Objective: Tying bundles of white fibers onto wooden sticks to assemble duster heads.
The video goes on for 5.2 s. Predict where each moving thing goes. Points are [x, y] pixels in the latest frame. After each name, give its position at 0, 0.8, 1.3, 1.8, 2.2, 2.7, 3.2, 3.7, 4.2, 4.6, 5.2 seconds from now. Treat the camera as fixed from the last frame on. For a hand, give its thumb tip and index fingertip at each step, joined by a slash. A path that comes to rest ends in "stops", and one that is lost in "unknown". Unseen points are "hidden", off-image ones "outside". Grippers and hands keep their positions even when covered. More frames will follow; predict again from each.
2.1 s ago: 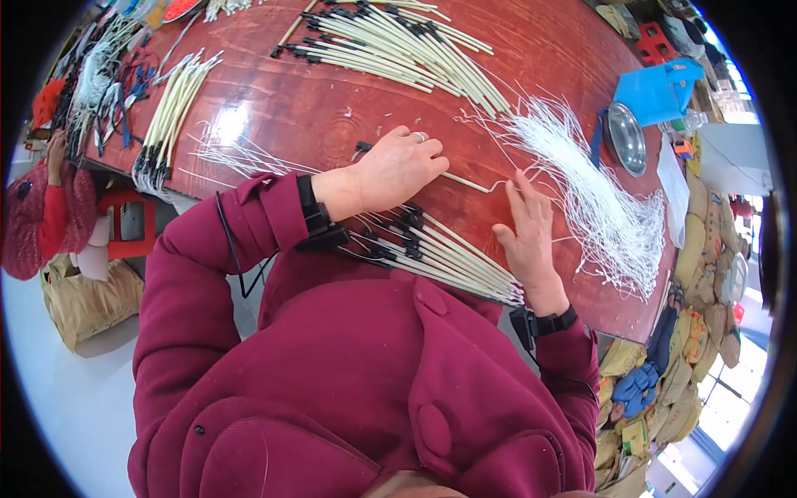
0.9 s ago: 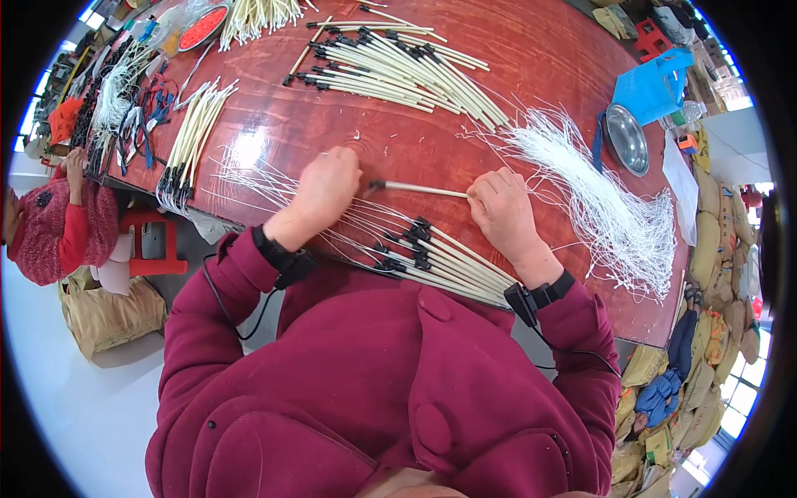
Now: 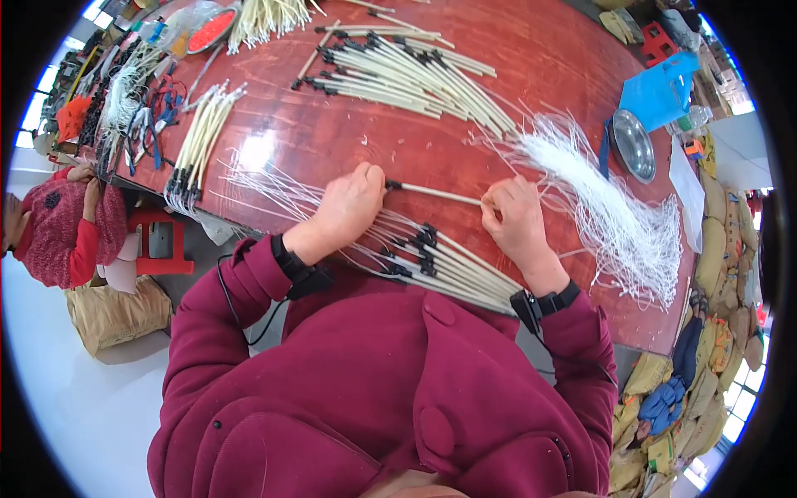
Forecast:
cream stick with black tip: [436, 193] [454, 190] [445, 196] [453, 217] [466, 285] stops
thin white string: hidden hidden hidden [322, 180] [314, 233] hidden hidden hidden hidden hidden hidden
thin white string: hidden hidden hidden hidden hidden [573, 255] [555, 247] [548, 250] [478, 206] [463, 209] [464, 206]
left hand: [381, 190]/[376, 185] [410, 195]/[402, 176] [400, 197]/[396, 178] [201, 151]/[199, 148] [233, 163]/[232, 150] [528, 278]/[534, 273] [492, 240]/[497, 230] [511, 249]/[513, 242] [391, 190]/[393, 185] [383, 189]/[385, 182] [420, 109]/[421, 95]
right hand: [490, 207]/[491, 206] [497, 203]/[497, 202] [483, 210]/[485, 207] [502, 239]/[508, 235] [521, 278]/[520, 265] [590, 247]/[598, 227] [580, 249]/[591, 230] [566, 250]/[576, 230] [545, 251]/[554, 227] [520, 260]/[531, 228] [521, 260]/[535, 228]

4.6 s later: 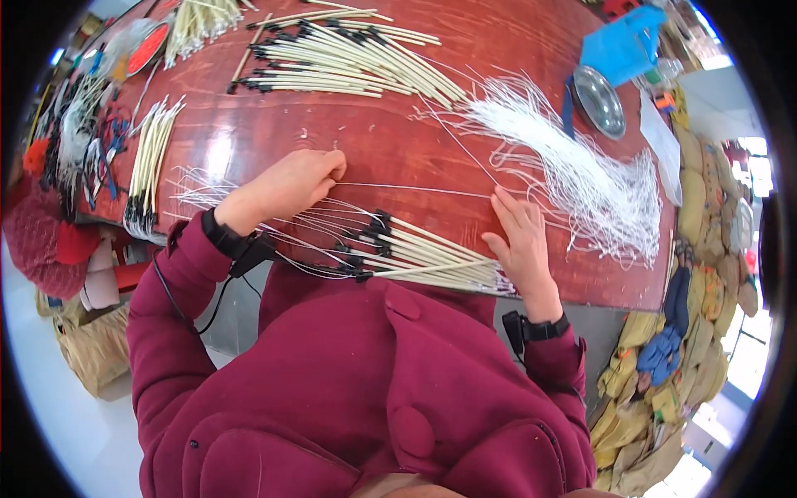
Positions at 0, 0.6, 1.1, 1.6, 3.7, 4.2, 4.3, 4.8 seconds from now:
thin white string: [417, 188] [424, 183] [422, 187] [421, 183] [419, 178] [419, 178] [426, 181] [389, 159]
cream stick with black tip: hidden hidden [335, 80] [271, 143] [259, 201] [266, 194] [276, 182] [397, 151]
left hand: [330, 179]/[332, 172] [361, 89]/[360, 74] [373, 99]/[376, 93] [331, 159]/[346, 142] [311, 195]/[320, 184] [318, 187]/[330, 176] [330, 182]/[343, 173] [450, 202]/[458, 188]
right hand: [486, 232]/[494, 198] [488, 232]/[499, 197] [495, 224]/[499, 197] [496, 221]/[500, 196] [489, 216]/[498, 198] [487, 219]/[497, 198] [485, 220]/[495, 197] [464, 223]/[481, 181]

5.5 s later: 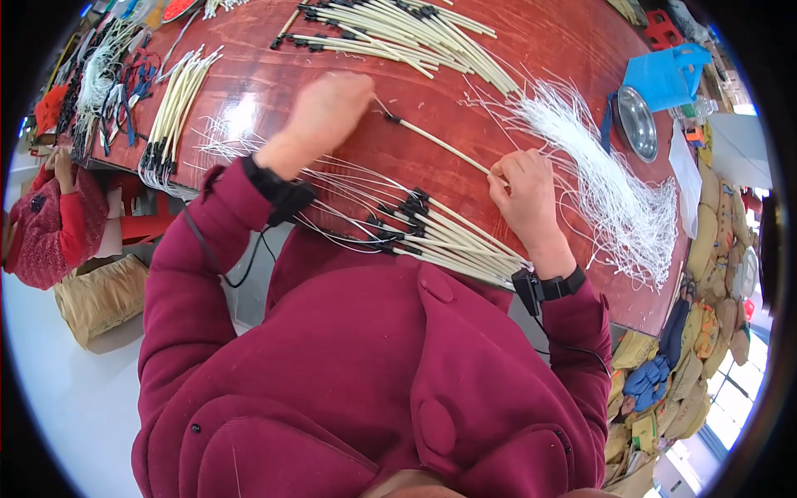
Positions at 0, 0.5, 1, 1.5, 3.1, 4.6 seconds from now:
thin white string: [382, 106] [301, 151] [312, 160] hidden hidden hidden
cream stick with black tip: [442, 144] [468, 206] [475, 229] stops
left hand: [362, 96]/[355, 93] [148, 126]/[150, 129] [200, 134]/[195, 113] [409, 192]/[420, 154] [381, 90]/[373, 90] [367, 73]/[366, 69]
right hand: [493, 178]/[498, 174] [522, 228]/[524, 226] [510, 263]/[524, 252] [528, 226]/[536, 214] [515, 185]/[516, 183] [505, 187]/[508, 185]

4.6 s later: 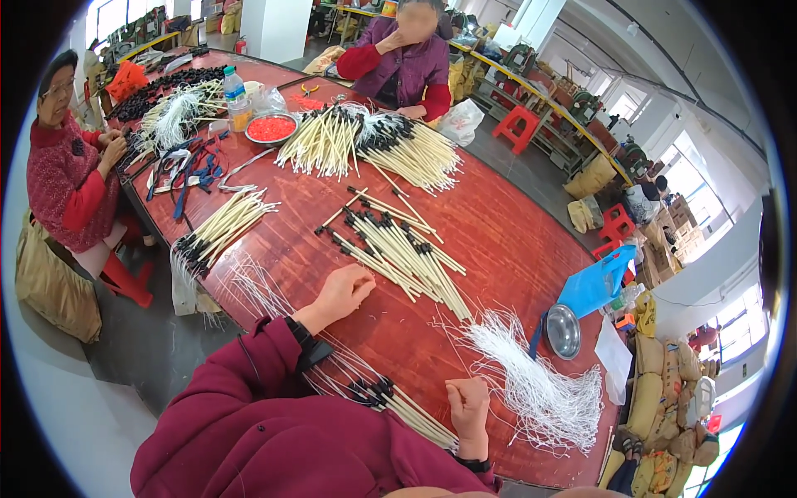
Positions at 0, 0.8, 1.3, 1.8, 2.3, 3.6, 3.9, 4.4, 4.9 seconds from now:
thin white string: [457, 356] [457, 356] [460, 371] [453, 384] [430, 374] [425, 378] stops
left hand: [370, 286]/[370, 282] [418, 322]/[422, 313] [446, 357]/[450, 354] [410, 367]/[415, 365] [403, 328]/[405, 314] [327, 322]/[333, 301] [351, 313]/[356, 305] [293, 327]/[297, 316] [373, 336]/[378, 329]
right hand: [447, 388]/[449, 387] [463, 393]/[469, 386] [459, 400]/[465, 391] [463, 403]/[476, 387] [456, 403]/[472, 387] [465, 405]/[473, 391] stops

